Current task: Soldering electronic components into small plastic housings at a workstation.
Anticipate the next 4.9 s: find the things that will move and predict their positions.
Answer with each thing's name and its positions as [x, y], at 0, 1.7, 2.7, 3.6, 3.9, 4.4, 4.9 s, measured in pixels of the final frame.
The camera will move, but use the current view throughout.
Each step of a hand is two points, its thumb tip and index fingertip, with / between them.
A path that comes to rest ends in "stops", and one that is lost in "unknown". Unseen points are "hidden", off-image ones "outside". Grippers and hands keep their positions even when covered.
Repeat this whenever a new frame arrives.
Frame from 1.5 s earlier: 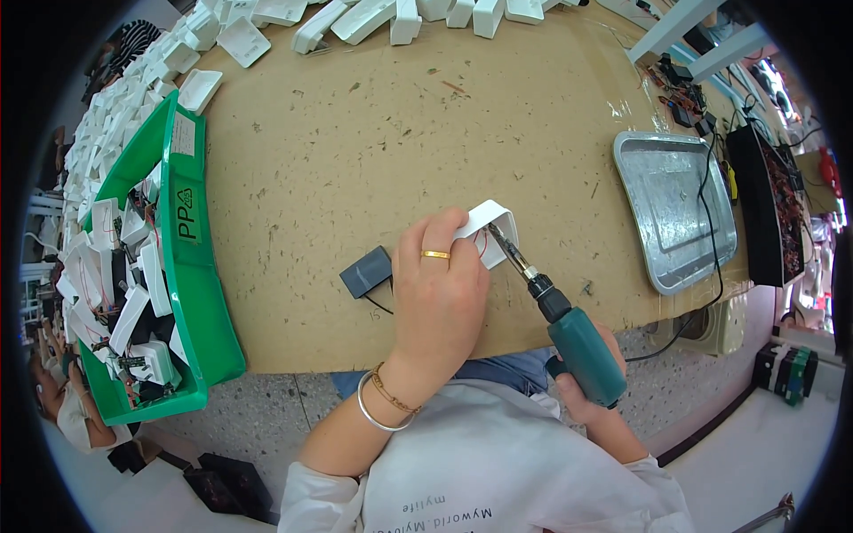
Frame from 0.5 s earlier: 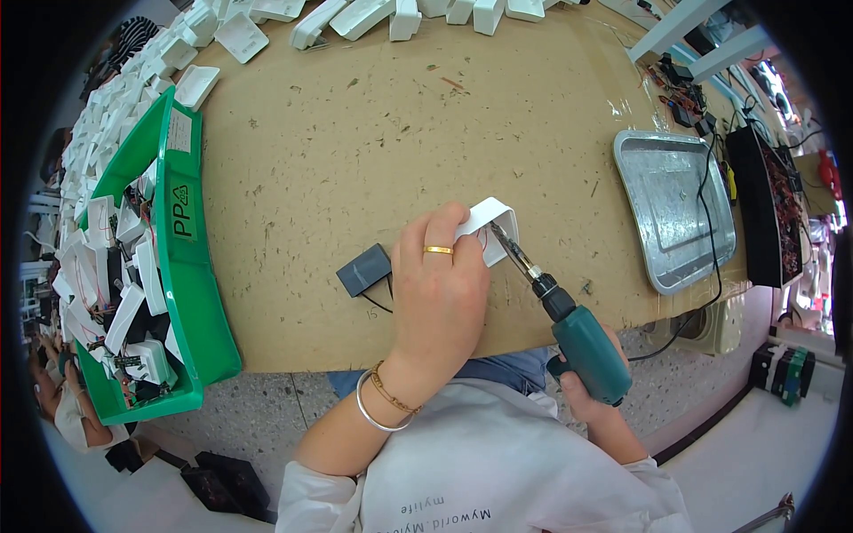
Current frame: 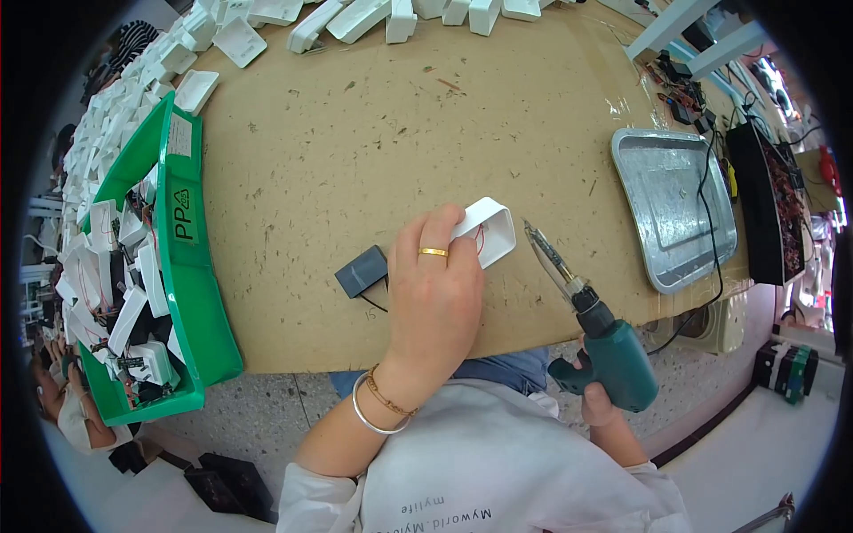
teal soldering gun: [613, 353] [578, 345] [575, 342] [575, 342] [575, 342] [576, 345] [583, 349]
right hand: [582, 389]/[588, 343] [553, 374]/[565, 341] [552, 375]/[563, 341] [549, 375]/[564, 339] [548, 377]/[564, 339] [548, 377]/[565, 341] [557, 383]/[568, 340]

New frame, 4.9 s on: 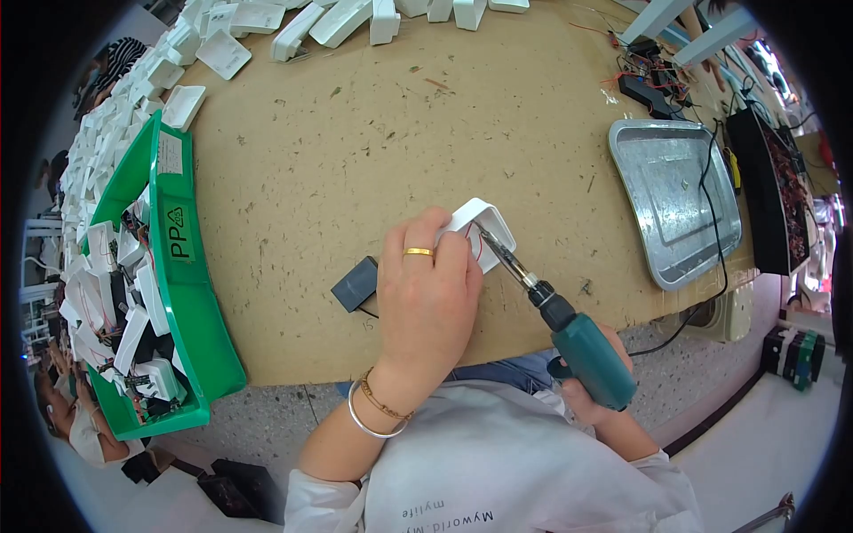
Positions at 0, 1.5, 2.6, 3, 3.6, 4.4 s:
teal soldering gun: [585, 350] [619, 346] [631, 316] [676, 315] [714, 292] [679, 303]
white plastic housing: [476, 237] [466, 248] [418, 306] [418, 306] [418, 306] [428, 210]
wired circuit board with black box: [356, 284] [356, 284] [295, 338] [299, 385] hidden hidden
left hand: [460, 246]/[456, 250] [457, 272]/[454, 267] [283, 245]/[269, 261] [311, 288]/[308, 291] [358, 384]/[340, 378] [407, 206]/[381, 187]
right hand: [559, 386]/[570, 341] [590, 390]/[586, 334] [610, 356]/[600, 304] [583, 388]/[601, 294] [617, 325]/[650, 272] [625, 328]/[643, 290]

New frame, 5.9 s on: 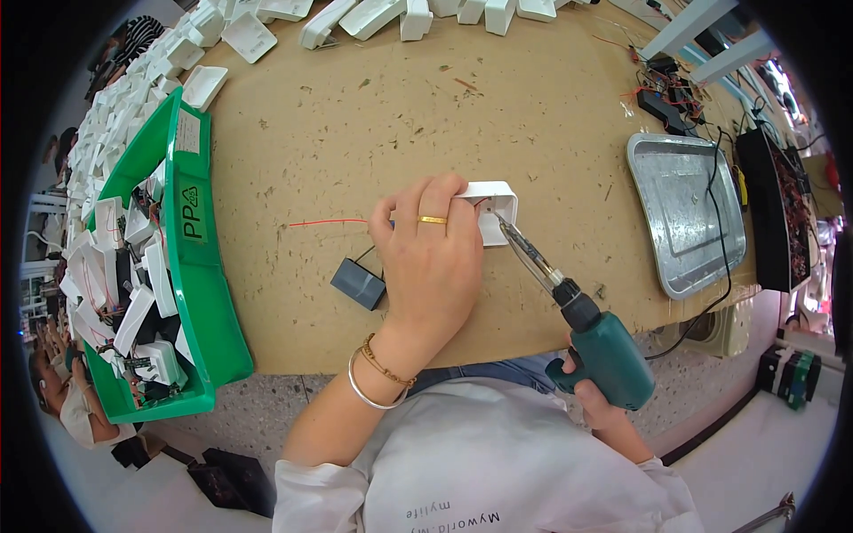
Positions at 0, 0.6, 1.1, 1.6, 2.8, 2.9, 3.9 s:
teal soldering gun: [605, 349] [587, 341] [580, 335] [583, 334] [589, 346] [592, 349] [601, 349]
white plastic housing: [482, 213] [480, 213] [481, 213] [485, 213] [487, 212] [487, 212] [463, 214]
wired circuit board with black box: [359, 282] [358, 283] [359, 283] [358, 282] [360, 282] [360, 282] [374, 247]
left hand: [469, 219]/[463, 216] [472, 215]/[466, 218] [471, 216]/[467, 218] [469, 224]/[466, 214] [471, 220]/[469, 212] [471, 220]/[469, 212] [371, 249]/[352, 235]
right hand: [572, 382]/[577, 343] [549, 376]/[555, 355] [544, 371]/[551, 347] [544, 370]/[555, 347] [547, 376]/[555, 359] [548, 378]/[556, 361] [566, 385]/[566, 340]

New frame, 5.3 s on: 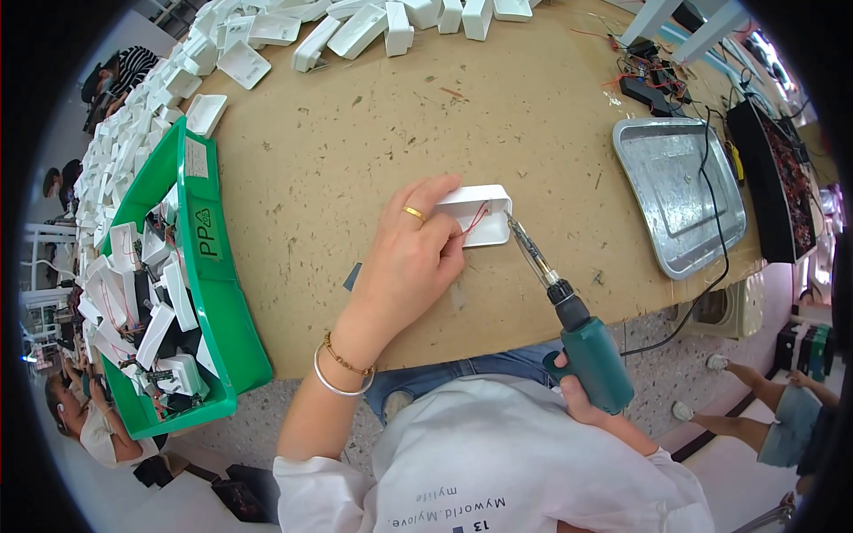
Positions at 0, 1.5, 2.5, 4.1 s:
teal soldering gun: [592, 353] [587, 321] [592, 320] [599, 303]
white plastic housing: [471, 216] [484, 204] [487, 201] [492, 203]
wired circuit board with black box: [353, 277] [365, 282] [367, 283] [373, 286]
left hand: [453, 239]/[446, 240] [464, 230]/[460, 230] [468, 226]/[463, 226] [474, 231]/[469, 230]
right hand: [556, 379]/[560, 364] [554, 358]/[562, 337] [558, 356]/[567, 328] [572, 345]/[577, 319]

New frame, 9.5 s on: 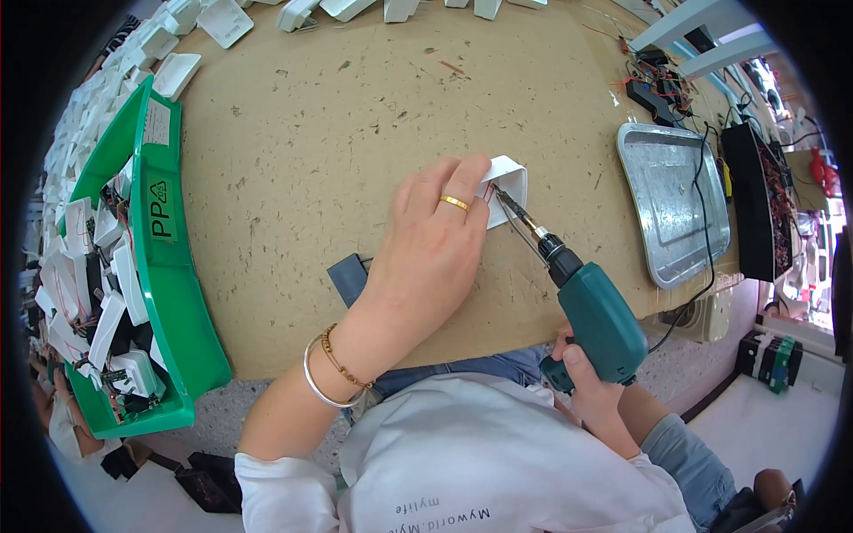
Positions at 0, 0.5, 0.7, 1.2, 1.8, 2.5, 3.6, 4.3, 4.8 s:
teal soldering gun: [596, 310] [603, 315] [603, 315] [675, 297] [667, 273] [654, 259] [695, 275] [699, 277] [700, 269]
white plastic housing: [497, 192] [497, 192] [497, 193] [492, 195] [478, 200] [260, 126] hidden hidden hidden
wired circuit board with black box: [348, 278] [349, 279] [349, 279] [347, 277] [347, 277] [273, 263] hidden hidden hidden
wired circuit board with black box: hidden hidden hidden hidden hidden hidden hidden [661, 22] [599, 74]
right hand: [560, 350]/[565, 326] [568, 356]/[569, 317] [565, 356]/[567, 317] [684, 333]/[641, 291] [679, 310]/[634, 278] [665, 287]/[627, 260] [698, 296]/[677, 260] [703, 305]/[674, 262] [703, 297]/[673, 260]

